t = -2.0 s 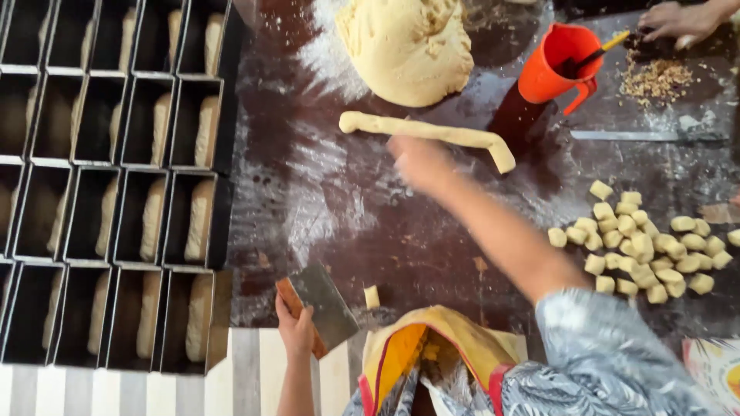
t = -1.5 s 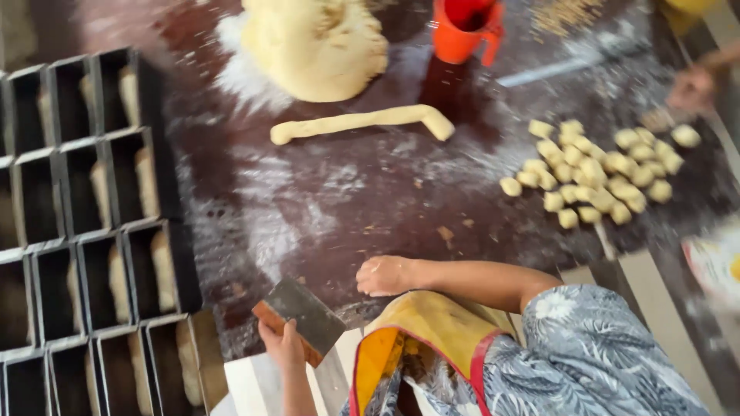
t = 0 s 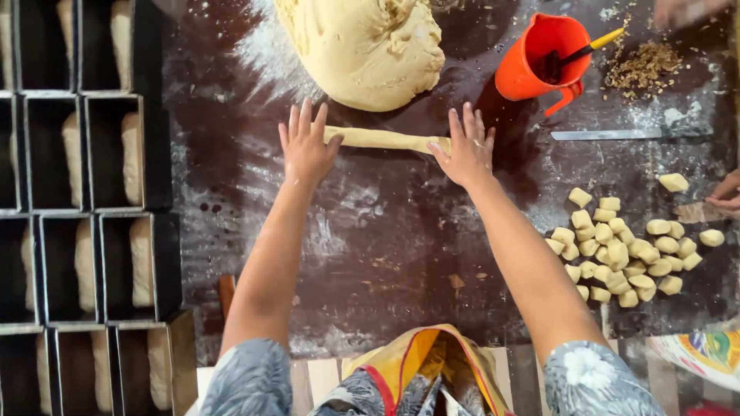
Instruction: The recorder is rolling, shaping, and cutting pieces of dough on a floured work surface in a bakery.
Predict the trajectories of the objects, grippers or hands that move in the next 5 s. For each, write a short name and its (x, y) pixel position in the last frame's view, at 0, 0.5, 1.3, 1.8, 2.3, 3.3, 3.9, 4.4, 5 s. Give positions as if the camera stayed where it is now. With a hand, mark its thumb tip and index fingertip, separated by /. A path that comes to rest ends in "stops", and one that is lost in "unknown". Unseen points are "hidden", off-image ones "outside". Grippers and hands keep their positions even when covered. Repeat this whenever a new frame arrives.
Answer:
long dough rope: (387, 140) (356, 135) (360, 236) (354, 270) (355, 261) (390, 291) (370, 270) (359, 295) (324, 282)
left hand: (340, 138)/(324, 105) (323, 176)/(316, 151) (342, 224)/(334, 196) (312, 284)/(304, 263) (332, 237)/(317, 213) (346, 253)/(329, 226) (373, 294)/(372, 262) (371, 320)/(369, 283) (378, 269)/(367, 237)
right hand: (430, 146)/(453, 108) (417, 197)/(419, 174) (404, 267)/(407, 237) (378, 304)/(372, 272) (380, 264)/(387, 225) (386, 298)/(387, 263) (414, 297)/(419, 267) (408, 330)/(412, 290) (388, 266)/(396, 233)

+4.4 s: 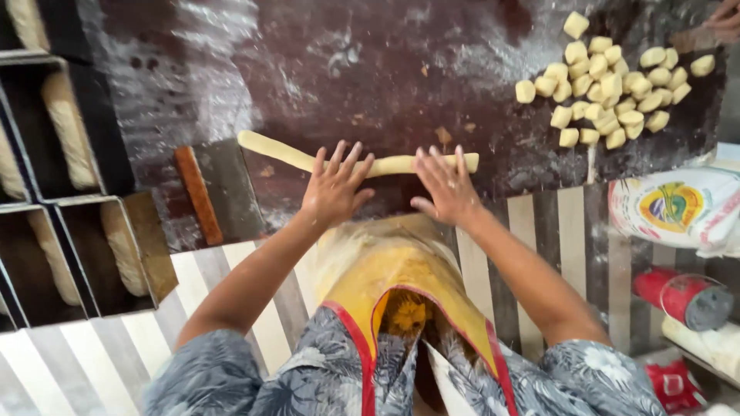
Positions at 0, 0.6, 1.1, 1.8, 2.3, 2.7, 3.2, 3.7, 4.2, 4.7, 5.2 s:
metal dough scraper with wooden handle: (219, 192) (219, 192) (219, 192) (219, 192) (219, 192) (235, 194) (221, 232) (463, 191) (485, 189) (453, 202) (464, 182)
long dough rope: (361, 168) (318, 152) (312, 167) (356, 181) (368, 152) (385, 184) (379, 185) (350, 175) (352, 177) (334, 174) (334, 174)
handful of cut dough pieces: hidden hidden hidden hidden hidden hidden hidden hidden hidden (476, 178) (454, 178)
left hand: (373, 194)/(368, 156) (379, 138)/(364, 100) (399, 172)/(384, 134) (301, 192)/(280, 161) (308, 145)/(292, 114) (235, 217)/(203, 208) (222, 256)/(202, 243) (454, 219)/(439, 184) (475, 222)/(468, 182) (448, 234)/(431, 197) (463, 214)/(446, 175)
right hand: (412, 202)/(416, 160) (390, 134)/(398, 94) (395, 180)/(402, 136) (412, 225)/(410, 202) (395, 180)/(391, 143) (364, 203)/(359, 172) (472, 200)/(473, 178) (467, 196)/(468, 170) (473, 192)/(475, 172) (472, 180)/(466, 169) (455, 192)/(454, 166)

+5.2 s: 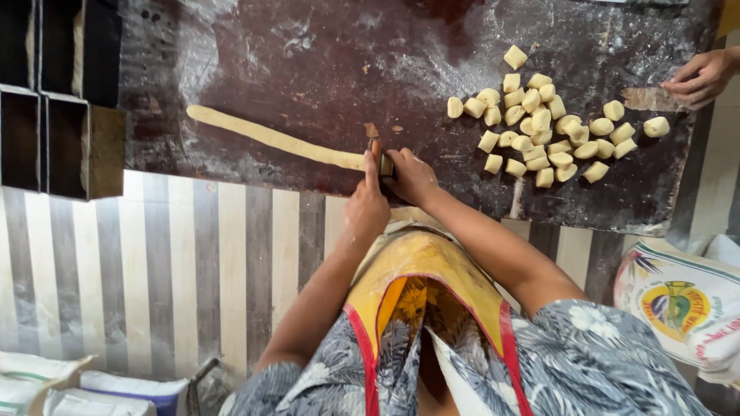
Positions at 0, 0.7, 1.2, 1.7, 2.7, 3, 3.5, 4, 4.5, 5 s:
metal dough scraper with wooden handle: (376, 159) (369, 158) (373, 160) (350, 168) (320, 149) (342, 147) (337, 155) (352, 151) (326, 142) (330, 135)
handful of cut dough pieces: (386, 166) (440, 141) (484, 121) hidden hidden hidden hidden hidden hidden hidden
handful of cut dough pieces: hidden hidden hidden (374, 154) (391, 159) (373, 158) (372, 160) (468, 127) hidden hidden
left hand: (377, 196)/(362, 151) (367, 194)/(356, 151) (372, 193)/(353, 150) (350, 193)/(338, 171) (337, 188)/(314, 137) (354, 181)/(337, 132) (347, 196)/(333, 145) (354, 185)/(343, 139) (329, 179)/(316, 125) (342, 172)/(330, 121)
right hand: (385, 181)/(387, 155) (372, 174)/(372, 146) (496, 105)/(493, 95) (400, 165)/(403, 140) (381, 165)/(381, 145) (376, 169)/(375, 146) (371, 166)/(370, 143) (467, 118)/(466, 103) (376, 156)/(378, 130) (359, 158)/(356, 142)

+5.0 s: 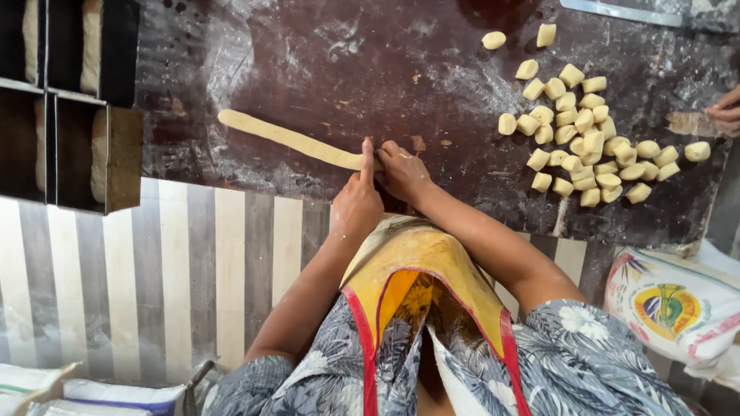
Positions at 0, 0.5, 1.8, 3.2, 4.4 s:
metal dough scraper with wooden handle: (371, 158) (367, 165) (352, 142) (336, 153) (310, 150)
handful of cut dough pieces: (379, 162) (377, 166) (524, 167) hidden hidden
handful of cut dough pieces: hidden hidden hidden (348, 153) (364, 151)
left hand: (370, 191)/(364, 141) (364, 204)/(360, 149) (348, 174)/(347, 117) (328, 184)/(318, 127) (310, 184)/(300, 126)
right hand: (381, 175)/(379, 159) (377, 176)/(378, 154) (555, 159)/(535, 138) (348, 163)/(348, 145) (359, 144)/(351, 144)

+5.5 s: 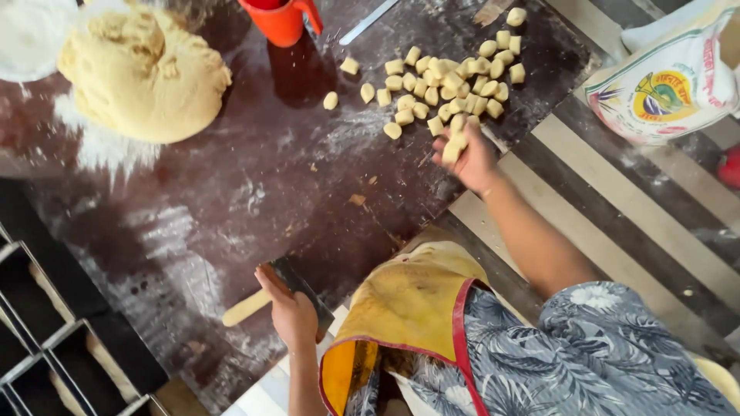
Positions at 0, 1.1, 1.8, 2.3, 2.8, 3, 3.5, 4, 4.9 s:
metal dough scraper with wooden handle: (295, 291) (314, 318) (320, 284) (337, 263) (323, 278) (325, 274) (318, 287) (326, 275) (315, 287)
long dough rope: (246, 307) (265, 290) (318, 267) (311, 278) (298, 288) stops
handful of cut dough pieces: hidden hidden hidden hidden (359, 243) (359, 246) (359, 252) (350, 255) hidden
left hand: (294, 296)/(254, 268) (324, 330)/(278, 335) (323, 307)/(297, 281) (356, 286)/(323, 255) (341, 302)/(304, 271) (345, 302)/(309, 269) (340, 309)/(299, 282) (339, 293)/(304, 267) (323, 304)/(285, 280)
right hand: (470, 119)/(449, 122) (299, 277)/(275, 269) (361, 254)/(348, 236) (352, 259)/(340, 249) (354, 254)/(346, 246) (344, 271)/(330, 252) (347, 251)/(347, 257) (345, 264)/(344, 251) (347, 267)/(328, 242)

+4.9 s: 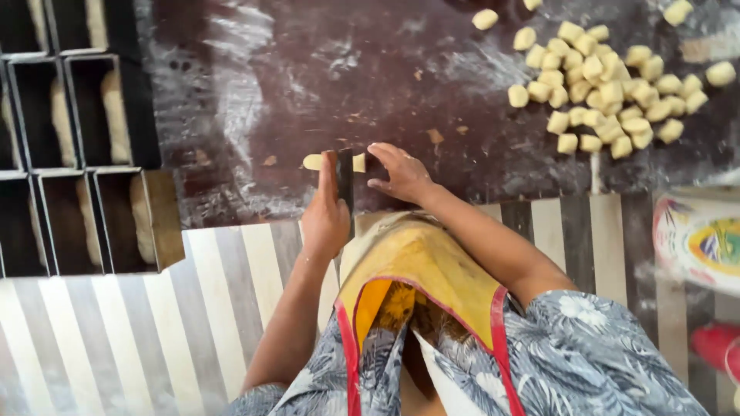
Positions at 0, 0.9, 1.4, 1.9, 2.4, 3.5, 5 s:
metal dough scraper with wooden handle: (341, 183) (326, 185) (335, 181) (321, 178) (306, 217) (295, 192) (389, 181)
long dough rope: (320, 162) (320, 162) (317, 179) (310, 177) (310, 177) (366, 167) (404, 167)
handful of cut dough pieces: hidden (373, 167) (354, 175) (336, 173) (436, 151) hidden hidden
left hand: (337, 202)/(319, 156) (328, 214)/(309, 165) (334, 209)/(317, 163) (327, 207)/(306, 161) (307, 236)/(273, 200) (298, 217)/(272, 175) (382, 211)/(378, 158)
right hand: (372, 185)/(371, 149) (364, 168)/(360, 160) (353, 178)/(351, 163) (336, 183)/(332, 161) (444, 133)/(425, 133) (370, 172)/(361, 159) (408, 178)/(407, 154)

